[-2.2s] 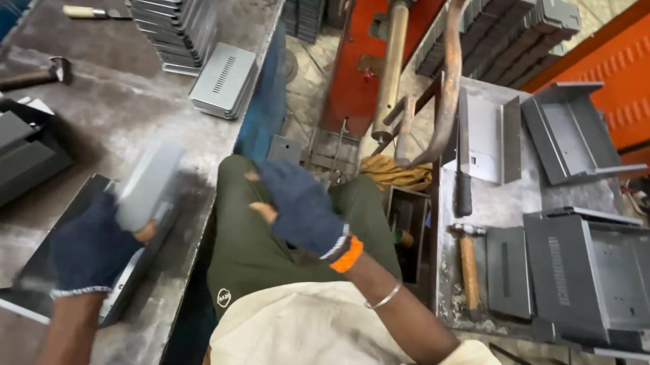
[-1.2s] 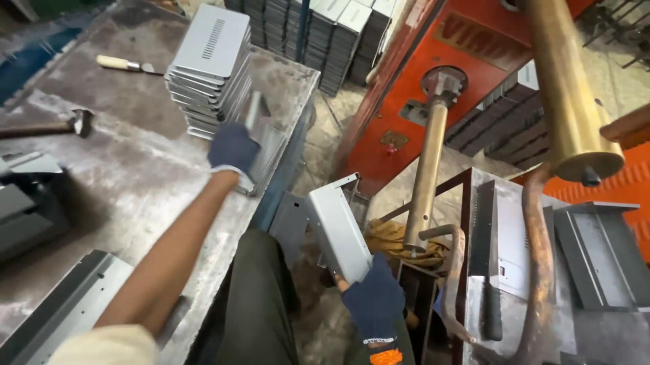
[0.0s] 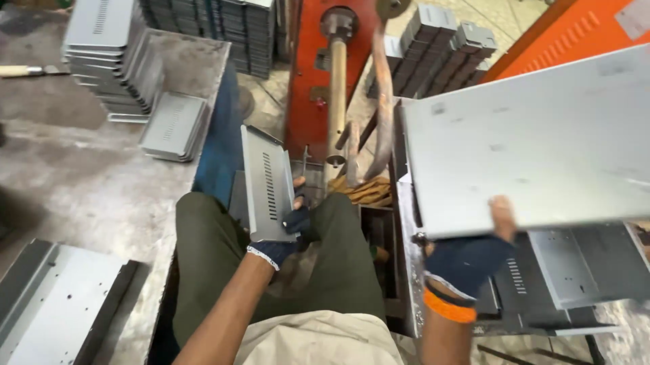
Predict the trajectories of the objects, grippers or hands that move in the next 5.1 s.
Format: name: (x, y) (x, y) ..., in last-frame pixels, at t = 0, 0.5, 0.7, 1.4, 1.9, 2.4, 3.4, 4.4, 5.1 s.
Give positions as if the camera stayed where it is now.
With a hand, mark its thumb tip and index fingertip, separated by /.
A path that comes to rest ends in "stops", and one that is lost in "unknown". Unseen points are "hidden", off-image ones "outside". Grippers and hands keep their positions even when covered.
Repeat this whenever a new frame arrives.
gray sheet-metal chassis: (528, 152) (412, 183) (410, 183) (400, 154) (408, 129) (408, 131) (408, 149) (418, 138) (410, 128)
gray vented end plate: (269, 185) (314, 204) (326, 204) (326, 178) (334, 145) (332, 144) (380, 218) (388, 214) (403, 202)
left hand: (267, 182)/(300, 185) (303, 192)/(316, 211) (314, 192)/(330, 201) (368, 247)/(315, 172) (368, 208)/(323, 143) (359, 203)/(319, 142) (333, 177)/(347, 159) (344, 173)/(358, 170) (368, 192)/(361, 157)
right hand: (488, 211)/(484, 203) (400, 224)/(394, 216) (394, 234)/(390, 222) (397, 207)/(388, 190) (401, 170)/(398, 165) (396, 167)/(393, 167) (440, 186)/(433, 183) (447, 186)/(438, 177) (451, 160)/(442, 157)

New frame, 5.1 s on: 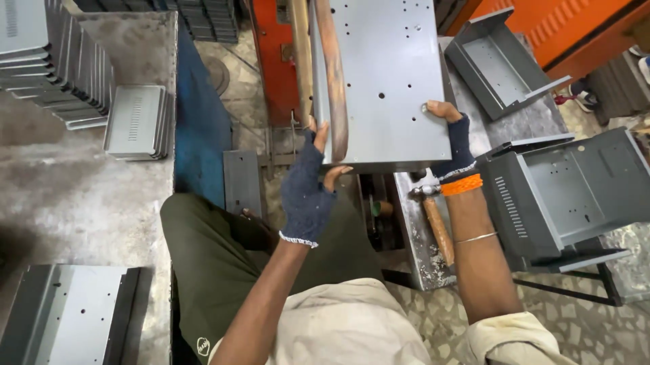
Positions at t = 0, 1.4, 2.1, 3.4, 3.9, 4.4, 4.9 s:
gray sheet-metal chassis: (381, 81) (327, 75) (365, 131) (375, 159) (380, 163) (383, 165) (381, 172)
gray vented end plate: (386, 166) (313, 164) (315, 165) (321, 154) stops
left hand: (345, 164)/(328, 129) (261, 152)/(253, 127) (326, 151)/(287, 149) (339, 121)/(320, 114) (337, 121)/(321, 116) (337, 128)/(324, 119) (333, 133)/(330, 125)
right hand: (432, 108)/(423, 106) (374, 123)/(360, 125) (394, 152)/(388, 151) unknown

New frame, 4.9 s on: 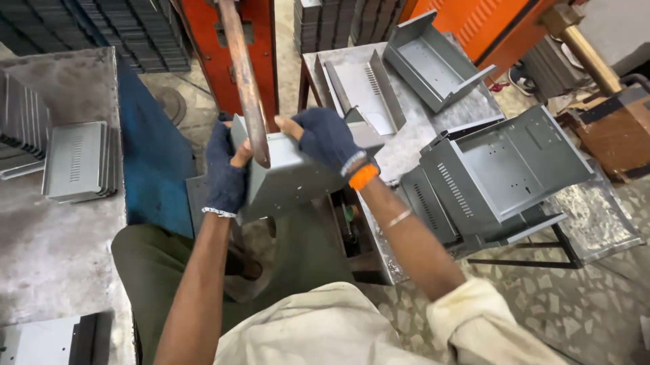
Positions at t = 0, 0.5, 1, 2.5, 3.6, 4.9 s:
gray sheet-metal chassis: (305, 167) (316, 136) (319, 127) (323, 135) (319, 135) (298, 212)
gray vented end plate: (244, 162) (244, 158) (247, 157) (248, 170) (249, 177) (297, 199)
left hand: (247, 136)/(246, 129) (244, 137)/(246, 118) (260, 156)/(239, 115) (261, 174)/(240, 131) (238, 141)/(243, 128) (204, 203)/(219, 200)
right hand: (279, 120)/(294, 133) (283, 100)/(295, 111) (285, 108)/(299, 125) (282, 130)/(297, 135) (279, 118)/(295, 127) (385, 160)/(363, 177)

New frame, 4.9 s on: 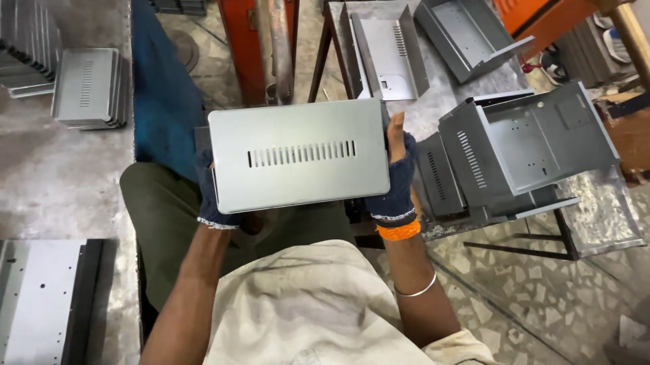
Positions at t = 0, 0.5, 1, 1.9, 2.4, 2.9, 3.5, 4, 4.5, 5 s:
gray sheet-metal chassis: (300, 167) (286, 168) (274, 182) (283, 189) (304, 188) (344, 167) (227, 168) (165, 84) (162, 85) (159, 82)
gray vented end plate: (300, 154) (287, 150) (271, 148) (277, 145) (297, 144) (340, 125) (315, 156) (285, 122) stops
ball-peen hammer with light wooden handle: hidden (396, 166) (426, 182) (431, 227) (385, 210) (314, 227) (398, 184) (394, 174) stops
left hand: (204, 152)/(219, 150) (201, 157)/(216, 158) (208, 163)/(218, 164) (232, 154)/(238, 148) (228, 160)/(231, 157) (272, 144)/(276, 163) (248, 125)/(243, 155) (236, 64)/(226, 78) (232, 67)/(219, 62) (234, 77)/(222, 62)
right hand: (397, 116)/(372, 133) (390, 174)/(410, 165) (407, 194)/(420, 159) (424, 225)/(446, 195) (370, 202)/(395, 195) (303, 241)/(320, 211) (386, 185)/(393, 158) (272, 117)/(286, 63) (269, 115)/(278, 67) (277, 119)/(279, 67)

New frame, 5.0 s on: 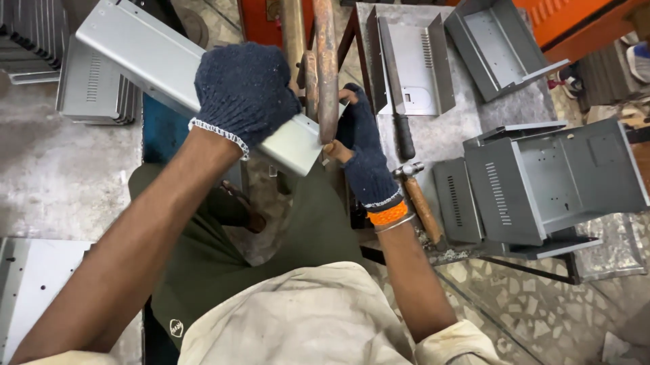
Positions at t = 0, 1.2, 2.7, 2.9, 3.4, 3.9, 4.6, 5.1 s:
gray sheet-metal chassis: (198, 86) (224, 77) (602, 186) stops
gray vented end plate: (327, 142) (329, 136) hidden (644, 253) stops
long flat file with black handle: (395, 87) (395, 87) (395, 87) (420, 94) (412, 77) (335, 145) (343, 156) (377, 103)
left hand: (284, 97)/(272, 80) (302, 80)/(291, 77) (447, 219)/(429, 225) (415, 214)/(401, 214) (272, 75)/(270, 69) (309, 41)/(325, 45) (325, 43)/(339, 49) (294, 2)/outside
right hand: (326, 148)/(334, 94) (330, 129)/(343, 94) outside/(641, 227) (444, 147)/(454, 137) (403, 136)/(403, 117) (359, 220)/(337, 194) (355, 225)/(337, 220) (380, 160)/(371, 161)

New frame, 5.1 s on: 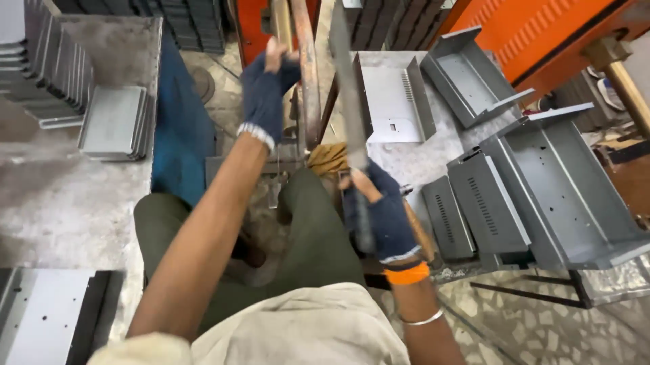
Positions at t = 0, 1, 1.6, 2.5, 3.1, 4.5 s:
gray sheet-metal chassis: (49, 316) outside outside (195, 140) (133, 190) (338, 149)
gray vented end plate: (113, 120) (113, 120) (113, 120) (154, 121) (144, 212) (277, 184)
long flat file with black handle: (351, 127) (369, 136) (369, 136) (369, 136) (369, 136) hidden
left hand: (274, 52)/(285, 49) (88, 289)/(82, 290) (96, 261)/(93, 235) (133, 136)/(129, 132) (133, 218)/(165, 196) (266, 175)/(279, 183)
right hand: (358, 176)/(350, 178) (303, 197)/(304, 186) (126, 225)/(95, 206) (243, 194)/(266, 172) (209, 206)/(251, 170) (334, 192)/(341, 175)

